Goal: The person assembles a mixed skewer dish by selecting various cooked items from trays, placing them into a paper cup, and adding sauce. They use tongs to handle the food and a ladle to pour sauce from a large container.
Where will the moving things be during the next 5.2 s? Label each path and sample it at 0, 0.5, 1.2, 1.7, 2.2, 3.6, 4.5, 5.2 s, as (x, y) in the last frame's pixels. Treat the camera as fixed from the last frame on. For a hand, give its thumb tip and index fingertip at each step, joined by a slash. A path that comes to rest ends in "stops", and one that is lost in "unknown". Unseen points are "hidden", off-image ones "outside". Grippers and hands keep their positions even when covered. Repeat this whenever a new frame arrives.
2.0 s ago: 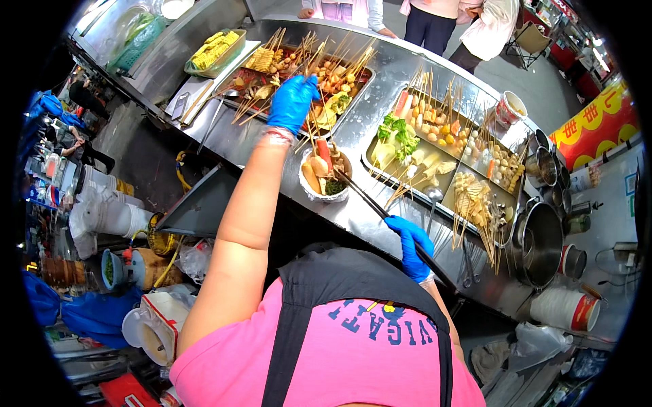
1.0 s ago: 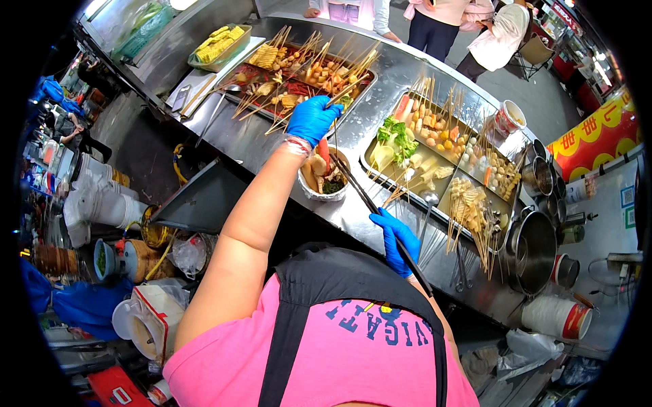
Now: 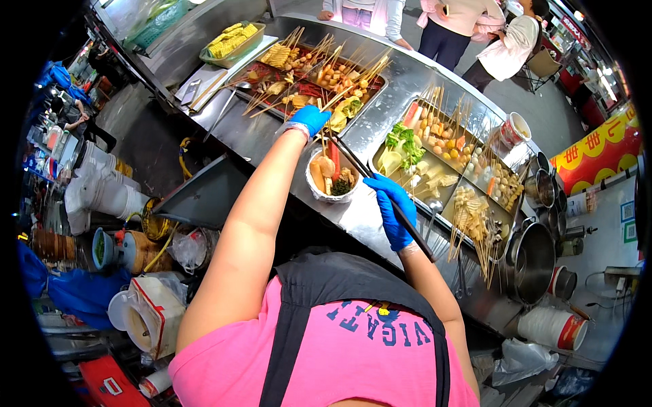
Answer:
long black tongs: (385, 198) (395, 207) (385, 210) (384, 209) (381, 201) (377, 212) (425, 210) (430, 206)
bunch of bare wooden skewers: (334, 101) (351, 107) (338, 101) (341, 98) (345, 95) hidden hidden (248, 233)
left hand: (331, 115)/(320, 123) (352, 126)/(342, 125) (345, 117)/(337, 119) (344, 112)/(335, 112) (342, 107)/(330, 108) (320, 100)/(328, 97) (247, 75)/(251, 81) (237, 224)/(242, 222)
right hand: (378, 193)/(373, 182) (390, 204)/(384, 192) (378, 211)/(374, 196) (377, 208)/(372, 194) (376, 202)/(370, 188) (375, 215)/(366, 205) (424, 199)/(409, 191) (464, 227)/(449, 216)

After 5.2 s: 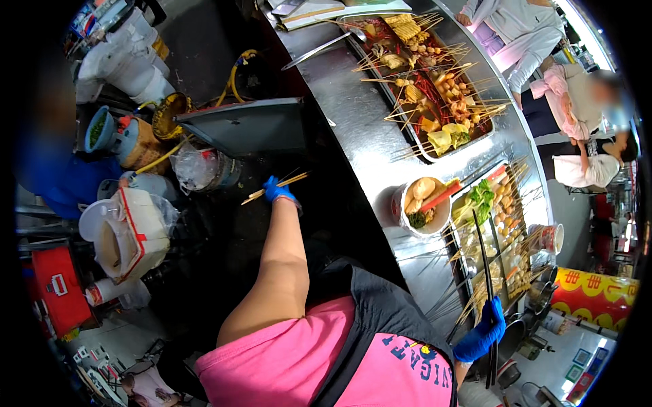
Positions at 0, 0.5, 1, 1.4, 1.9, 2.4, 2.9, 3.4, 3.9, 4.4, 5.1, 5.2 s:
long black tongs: (492, 295) (494, 291) (495, 292) (479, 365) (471, 360) (472, 352) stops
metal scissors: (451, 334) (451, 334) (451, 334) (451, 334) (451, 334) (451, 334) (448, 326) (442, 333) (437, 316) (436, 273) (434, 270) (433, 269)
wooden skewer with yellowish food: (448, 188) (448, 188) (448, 188) hidden hidden hidden hidden (473, 174) (418, 224) (407, 232) stops
wooden skewer with red crab stick: (444, 195) (444, 195) (444, 195) (444, 195) (444, 195) (444, 195) (444, 195) (466, 199) (424, 215) (420, 217) stops
left hand: (268, 174)/(274, 172) (335, 155)/(340, 154) (329, 155)/(339, 157) (313, 164)/(308, 149) (312, 211)/(306, 195) (373, 192)/(366, 170) (470, 150)/(472, 130) (489, 169)/(497, 163) (418, 225)/(427, 219) (408, 240)/(418, 238) (407, 245)/(419, 242) (406, 245)/(419, 243)
right hand: (501, 323)/(494, 306) (505, 332)/(498, 320) (502, 342)/(495, 328) (456, 366)/(459, 364) (454, 361)/(458, 356) (437, 360)/(439, 356) (439, 337)/(444, 335) (420, 342)/(438, 341) (427, 333)/(406, 328) (446, 297)/(384, 284) (439, 295)/(381, 279) (436, 292)/(383, 276)

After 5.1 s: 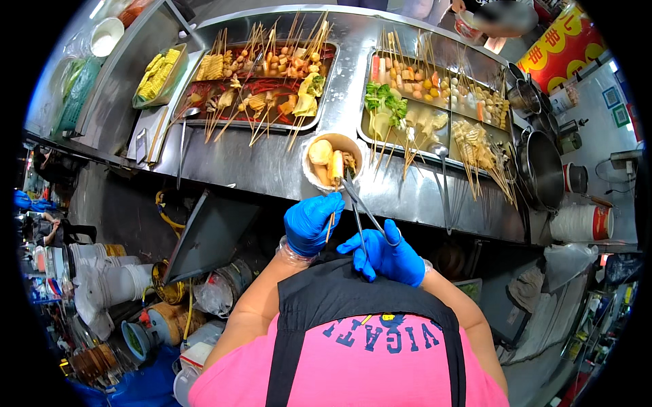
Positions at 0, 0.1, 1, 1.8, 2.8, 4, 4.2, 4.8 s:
metal scissors: (360, 209) (359, 208) (345, 174) (362, 194) (367, 185) (376, 179) (375, 182) (366, 176)
wooden skewer with yellowish food: (334, 198) (334, 199) (311, 198) (319, 176) (345, 164) (341, 137) (334, 133) (305, 133)
wooden skewer with red crab stick: (337, 178) (337, 178) (322, 181) (329, 165) hidden (342, 146) (338, 144) (320, 142)
left hand: (337, 208)/(339, 199) (337, 209)/(340, 200) (311, 212)/(307, 203) (325, 179)/(323, 169) (341, 169)/(352, 146) (350, 120)/(357, 111) (334, 118)/(339, 113) (285, 113)/(299, 107)
right hand: (392, 217)/(342, 252) (389, 217)/(341, 248) (354, 166)/(336, 183) (374, 231)/(394, 209) (368, 222)/(392, 203) (375, 217)/(394, 198) (374, 222)/(395, 203) (373, 206)/(381, 202)

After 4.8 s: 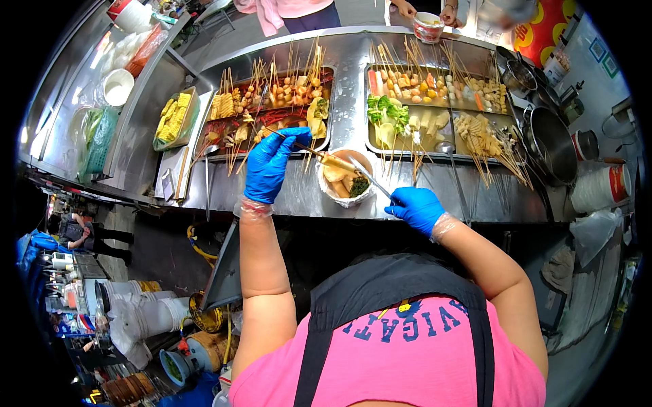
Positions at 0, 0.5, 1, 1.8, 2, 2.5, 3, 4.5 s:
metal scissors: (377, 183) (379, 196) (370, 144) (408, 151) (416, 117) (378, 157) (332, 142) (393, 175)
wooden skewer with yellowish food: (314, 152) (317, 154) (320, 152) (300, 187) hidden hidden hidden hidden
wooden skewer with red crab stick: (329, 159) (336, 167) (358, 175) (375, 165) (376, 168) (349, 177) (331, 178) (331, 166)
left hand: (293, 138)/(304, 130) (312, 141)/(312, 136) (338, 154)/(327, 131) (283, 193)/(283, 190) (266, 258)/(266, 258) (225, 318)/(225, 322) (324, 179)/(316, 155) (313, 161)/(318, 148)
right hand: (389, 210)/(397, 206) (373, 216)/(379, 206) (355, 162)/(357, 160) (401, 140)/(398, 136) (399, 141)/(396, 137) (375, 150)/(373, 145) (326, 162)/(327, 158) (419, 190)/(424, 185)

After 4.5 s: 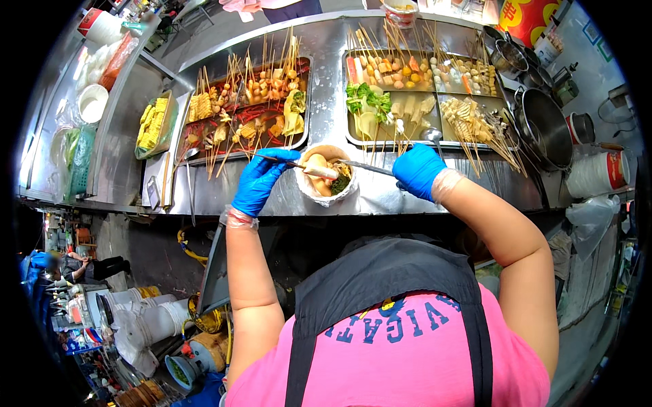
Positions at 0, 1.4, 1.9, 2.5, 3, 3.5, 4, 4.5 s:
metal scissors: (375, 169) (353, 177) (342, 167) (344, 169) (343, 169) (348, 183) (356, 193) (335, 185)
wooden skewer with red crab stick: (306, 167) (285, 157) (278, 154) (285, 167) (216, 239) (249, 256) (259, 243) hidden
left hand: (286, 163)/(290, 149) (274, 149)/(270, 143) (275, 149)/(272, 143) (293, 167)/(291, 159) (205, 242)/(205, 238) (237, 274)/(239, 271) (259, 234)/(261, 230) (285, 226)/(287, 225)
right hand: (403, 184)/(408, 178) (371, 208)/(379, 189) (370, 200)/(381, 161) (368, 198)/(378, 170) (365, 200)/(375, 174) (371, 207)/(382, 186) (368, 219)/(387, 199) (340, 211)/(371, 185)

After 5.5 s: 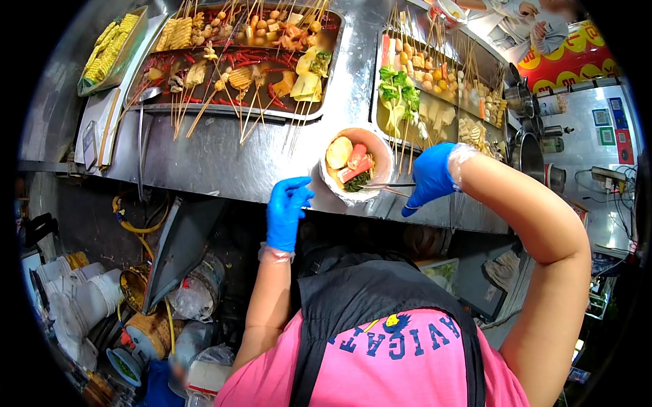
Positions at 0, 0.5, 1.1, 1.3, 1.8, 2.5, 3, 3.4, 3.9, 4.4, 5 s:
paper cup lined with plastic: (357, 164) (357, 164) (357, 164) (357, 164) (357, 164) (357, 164) (357, 164) (357, 164) (357, 164) (351, 163) (446, 118)
metal scissors: (391, 188) (393, 194) (381, 158) (399, 154) (387, 184) (385, 191) (383, 188) (390, 179) (381, 174) (409, 189) (495, 233)
left hand: (304, 189)/(304, 182) (332, 182)/(322, 176) (329, 180)/(318, 175) (330, 181)/(319, 176) (334, 180)/(320, 174) (333, 183)/(322, 179) (326, 179)/(315, 178) (325, 177)/(315, 175) (325, 178)/(316, 176) (324, 176)/(316, 182) (373, 113)/(374, 110)
right hand: (409, 214)/(437, 191) (415, 228)/(425, 222) (406, 182)/(418, 151) (422, 186)/(449, 159) (392, 216)/(425, 209) (396, 218)/(416, 220) (385, 220)/(417, 222) (385, 212)/(425, 214) (386, 202)/(412, 200) (419, 231)/(443, 217) (486, 256)/(479, 260)

